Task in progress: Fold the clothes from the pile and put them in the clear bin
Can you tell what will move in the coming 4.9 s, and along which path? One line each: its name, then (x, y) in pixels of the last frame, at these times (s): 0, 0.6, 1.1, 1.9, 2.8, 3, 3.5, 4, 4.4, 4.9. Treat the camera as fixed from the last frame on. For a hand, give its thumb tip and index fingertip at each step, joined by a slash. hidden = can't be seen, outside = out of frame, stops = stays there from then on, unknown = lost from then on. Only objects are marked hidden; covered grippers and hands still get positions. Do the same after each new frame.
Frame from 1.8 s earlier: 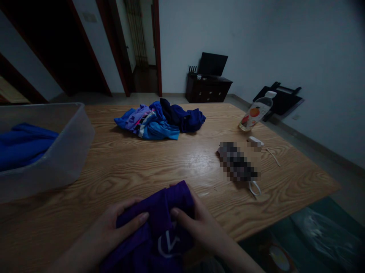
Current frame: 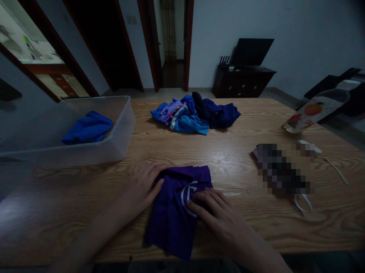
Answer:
purple garment with white logo: (176, 208) (188, 199) (187, 192) (186, 189) (182, 187) (184, 190) (183, 201) (183, 186) (185, 180) (184, 181)
left hand: (162, 179)/(170, 167) (164, 201)/(176, 176) (176, 187)/(181, 168) (173, 154)/(175, 145) (171, 132)/(170, 136) (173, 143)/(174, 142) (172, 183)/(187, 177) (163, 163)/(173, 160) (170, 170)/(167, 151) (173, 167)/(170, 153)
right hand: (204, 213)/(186, 202) (193, 162)/(193, 169) (189, 143)/(187, 146) (191, 153)/(184, 150) (179, 182)/(178, 168) (184, 184)/(181, 178) (187, 194)/(182, 193) (182, 164)/(179, 164) (183, 160)/(180, 151) (185, 166)/(179, 151)

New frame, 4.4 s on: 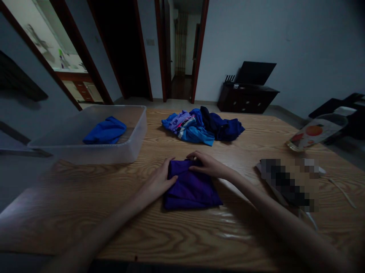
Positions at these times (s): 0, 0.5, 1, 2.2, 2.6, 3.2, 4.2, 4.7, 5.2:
purple garment with white logo: (191, 187) (190, 188) (189, 193) (125, 134) (126, 134) (128, 131) stops
navy blue polo shirt: (228, 128) (228, 128) (228, 128) (228, 128) (228, 128) (228, 128) (226, 126) (256, 108) (198, 186)
left hand: (176, 176)/(174, 158) (180, 174)/(177, 160) (187, 185)/(188, 172) (136, 133)/(132, 136) (135, 130)/(127, 131) unknown
right hand: (190, 168)/(187, 159) (191, 174)/(185, 158) (195, 178)/(193, 174) (201, 211)/(197, 196) (200, 212)/(195, 197) (200, 212)/(195, 197) (198, 215)/(195, 202) (208, 212)/(206, 192) (211, 209)/(225, 180)

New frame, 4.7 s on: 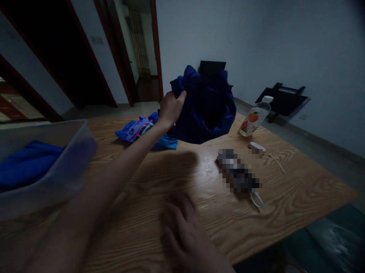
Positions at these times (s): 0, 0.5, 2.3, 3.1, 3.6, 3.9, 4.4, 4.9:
navy blue polo shirt: (204, 106) (155, 204) (154, 228) (149, 209) (144, 225) (141, 232) (138, 235) (134, 249)
right hand: (171, 228)/(166, 206) (175, 223)/(183, 186) (211, 168)/(205, 162) (190, 132)/(185, 130) (191, 243)/(190, 209) (173, 224)/(178, 194) (174, 212)/(171, 204) (195, 250)/(182, 240)

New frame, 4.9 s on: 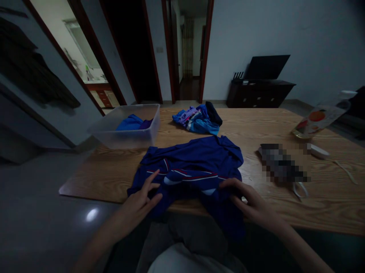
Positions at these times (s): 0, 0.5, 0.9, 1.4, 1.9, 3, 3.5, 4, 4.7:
navy blue polo shirt: (191, 176) (191, 174) (193, 173) (191, 174) (191, 171) (195, 171) (191, 173) (190, 170) (188, 168)
left hand: (159, 193)/(156, 173) (173, 179)/(175, 165) (168, 176)/(169, 177) (167, 177)/(171, 177) (173, 160)/(173, 161) (143, 172)/(143, 170) (141, 176)/(141, 170) (158, 193)/(155, 175) (154, 190)/(159, 172)
right hand: (230, 195)/(220, 186) (216, 179)/(208, 169) (222, 180)/(219, 178) (215, 183)/(209, 182) (212, 161)/(210, 157) (244, 156)/(237, 156) (240, 185)/(238, 168) (234, 202)/(233, 181) (241, 195)/(227, 177)

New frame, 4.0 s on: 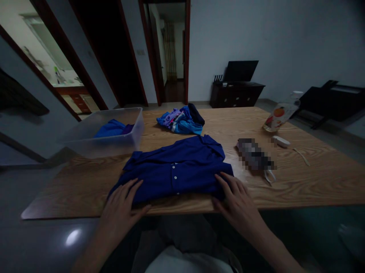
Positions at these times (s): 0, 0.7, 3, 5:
navy blue polo shirt: (176, 171) (173, 169) (198, 170) (190, 169)
left hand: (144, 199)/(141, 180) (140, 197)/(144, 177) (130, 139)/(137, 143) (135, 160)/(142, 155)
right hand: (218, 196)/(215, 176) (223, 188)/(210, 173) (245, 115)/(236, 115) unknown

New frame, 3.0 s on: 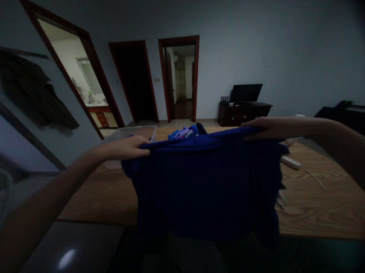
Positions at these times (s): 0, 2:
navy blue polo shirt: (205, 182) (198, 184)
left hand: (151, 152)/(155, 155) (149, 171)/(154, 167)

